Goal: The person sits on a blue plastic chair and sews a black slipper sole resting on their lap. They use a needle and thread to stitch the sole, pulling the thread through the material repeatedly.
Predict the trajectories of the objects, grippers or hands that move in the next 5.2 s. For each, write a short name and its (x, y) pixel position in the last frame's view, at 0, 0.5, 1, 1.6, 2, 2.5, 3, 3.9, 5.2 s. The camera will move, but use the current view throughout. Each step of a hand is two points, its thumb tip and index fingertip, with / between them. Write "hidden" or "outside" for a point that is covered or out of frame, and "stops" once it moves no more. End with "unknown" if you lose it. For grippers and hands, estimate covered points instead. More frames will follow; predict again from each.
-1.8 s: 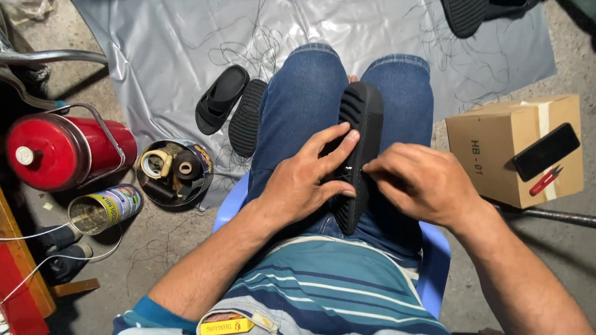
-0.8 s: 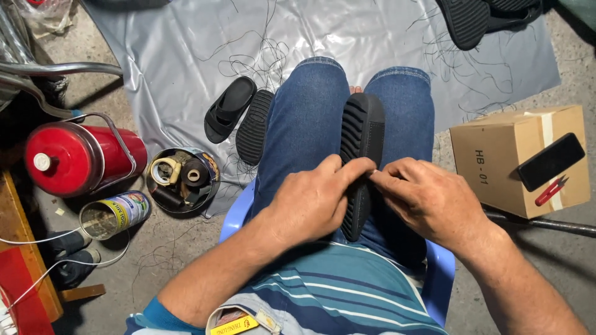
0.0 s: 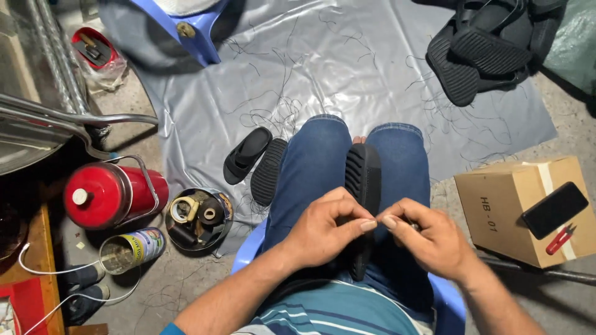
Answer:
metal stitching awl needle: (402, 223) (400, 221) (398, 219) (400, 211) (388, 211) (374, 211) (374, 213) (369, 213) (397, 225)
left hand: (371, 224)/(370, 225) (351, 243)/(355, 236) (342, 245)/(353, 250) (330, 228)/(359, 204) (277, 181)/(278, 167) (360, 231)/(360, 183) (364, 234)/(364, 186) (348, 236)/(354, 236) (365, 218)/(364, 212)
right hand: (387, 222)/(382, 228) (399, 236)/(403, 242) (391, 221)/(387, 215) (384, 208)/(382, 203) (438, 230)/(411, 200) (404, 224)/(375, 208) (396, 227)/(376, 211) (390, 228)/(371, 210) (376, 223)/(369, 209)

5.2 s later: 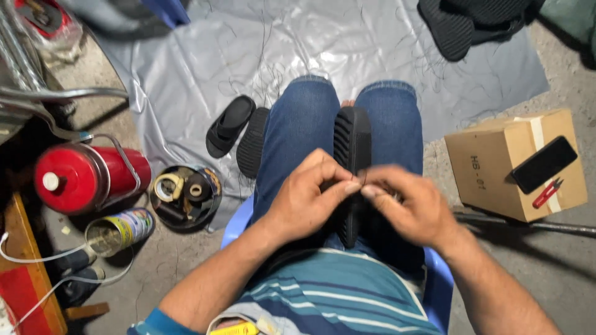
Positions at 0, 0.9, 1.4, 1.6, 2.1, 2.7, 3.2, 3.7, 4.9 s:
metal stitching awl needle: (387, 192) (388, 187) (389, 184) (389, 179) (383, 173) (366, 176) (364, 176) (362, 172) hidden
black sewing thread: (361, 182) (377, 189) (352, 188) (341, 187) (372, 180) hidden hidden hidden (380, 183)
left hand: (354, 187)/(353, 181) (343, 217)/(346, 212) (332, 234)/(347, 246) (334, 212)/(358, 191) (299, 183)/(312, 187) (351, 198)/(350, 144) (354, 200)/(354, 149) (321, 195)/(325, 188) (360, 183)/(365, 176)
right hand: (366, 191)/(358, 177) (399, 198)/(396, 201) (376, 184)/(373, 180) (372, 177)/(371, 173) (387, 197)/(378, 162) (395, 188)/(366, 173) (381, 187)/(368, 174) (377, 181)/(369, 175) (428, 196)/(397, 167)

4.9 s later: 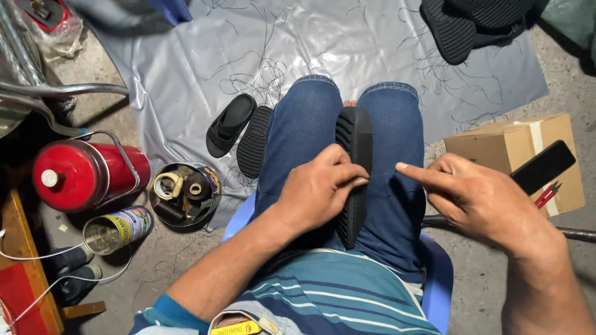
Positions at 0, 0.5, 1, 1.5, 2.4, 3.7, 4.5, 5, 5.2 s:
metal stitching awl needle: hidden (394, 174) (397, 173) (400, 172) (366, 170) (363, 168) (395, 180) (415, 188) (406, 178)
black sewing thread: (382, 182) (372, 171) (372, 180) hidden hidden hidden hidden (388, 181) (374, 175)
left hand: (362, 182)/(367, 175) (359, 198)/(358, 191) (328, 199)/(343, 172) (353, 223)/(356, 158) (345, 188)/(345, 139) (339, 181)/(342, 158) (335, 184)/(373, 155) (368, 177)/(372, 171) (364, 169)/(366, 164)
right hand: (430, 196)/(399, 167) (390, 173)/(390, 169) (402, 188)/(408, 148) (384, 168)/(382, 165) (394, 181)/(366, 167) (377, 180)/(368, 166) (387, 196)/(371, 169) (416, 207)/(404, 152) (386, 179)/(380, 180)

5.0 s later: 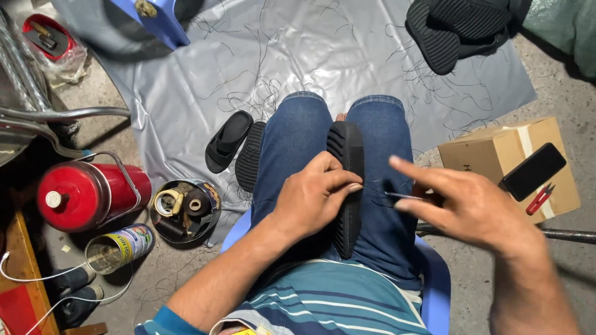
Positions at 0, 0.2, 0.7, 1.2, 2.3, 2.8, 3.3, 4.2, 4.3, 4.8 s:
metal stitching awl needle: (402, 195) (392, 186) (389, 179) (386, 173) (360, 175) (360, 175) (354, 174) (378, 178) (380, 178) (394, 180)
black sewing thread: (376, 189) (362, 184) hidden hidden hidden hidden hidden hidden hidden (369, 179)
left hand: (356, 186)/(360, 180) (352, 179)/(354, 174) (338, 209)/(342, 201) (309, 258)/(331, 259) (335, 189)/(329, 142) (353, 197)/(350, 148) (353, 196)/(347, 148) (322, 190)/(349, 161) (319, 187)/(355, 157) (355, 178)/(356, 173)
right hand: (404, 213)/(390, 161) (374, 187)/(368, 189) (448, 153)/(445, 176) (371, 173)/(369, 168) (389, 187)/(360, 171) (381, 184)/(362, 170) (363, 175)/(360, 169) (369, 185)/(352, 169) (371, 194)/(351, 167) (407, 193)/(387, 155)

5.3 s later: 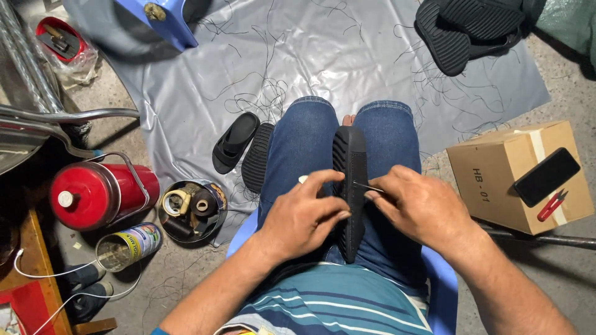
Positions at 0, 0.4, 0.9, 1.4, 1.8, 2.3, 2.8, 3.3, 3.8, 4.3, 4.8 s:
metal stitching awl needle: (371, 188) (380, 185) (393, 181) (393, 176) (362, 177) (362, 177) (361, 176) (358, 174) (370, 175) (382, 176) (394, 176)
left hand: (347, 215)/(347, 209) (337, 223)/(343, 216) (316, 264)/(333, 272) (326, 203)/(349, 173) (266, 159)/(260, 140) (352, 197)/(352, 152) (354, 196)/(354, 151) (310, 204)/(312, 200) (337, 191)/(351, 164) (365, 183)/(369, 167) (351, 185)/(349, 168)
right hand: (372, 196)/(372, 187) (517, 148)/(500, 172) (374, 176)/(372, 172) (377, 178)/(373, 175) (393, 191)/(365, 175) (384, 193)/(364, 173) (375, 182)/(367, 173) (384, 185)/(365, 172) (378, 184)/(357, 170) (423, 194)/(393, 162) (381, 180)/(378, 178)

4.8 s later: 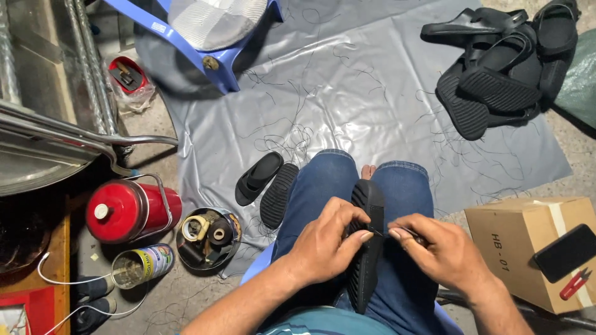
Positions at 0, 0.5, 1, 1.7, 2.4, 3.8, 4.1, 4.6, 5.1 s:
metal stitching awl needle: (408, 234) (464, 233) (417, 253) (411, 239) (405, 225) (380, 225) (381, 223) (375, 220) (376, 221)
black sewing thread: (381, 234) (399, 235) (394, 236) (387, 238) hidden hidden hidden hidden hidden
left hand: (367, 237)/(366, 220) (363, 227)/(365, 225) (363, 240)/(380, 221) (352, 260)/(359, 255) (344, 264)/(367, 257) (365, 243)/(367, 200) (370, 242)/(373, 202) (359, 235)/(357, 203) (350, 224)/(360, 215)
right hand: (396, 235)/(393, 232) (438, 222)/(431, 220) (393, 242)/(388, 235) (425, 251)/(434, 260) (386, 222)/(385, 218) (411, 238)/(381, 220) (403, 238)/(383, 221) (386, 228)/(382, 217) (396, 239)/(380, 221)

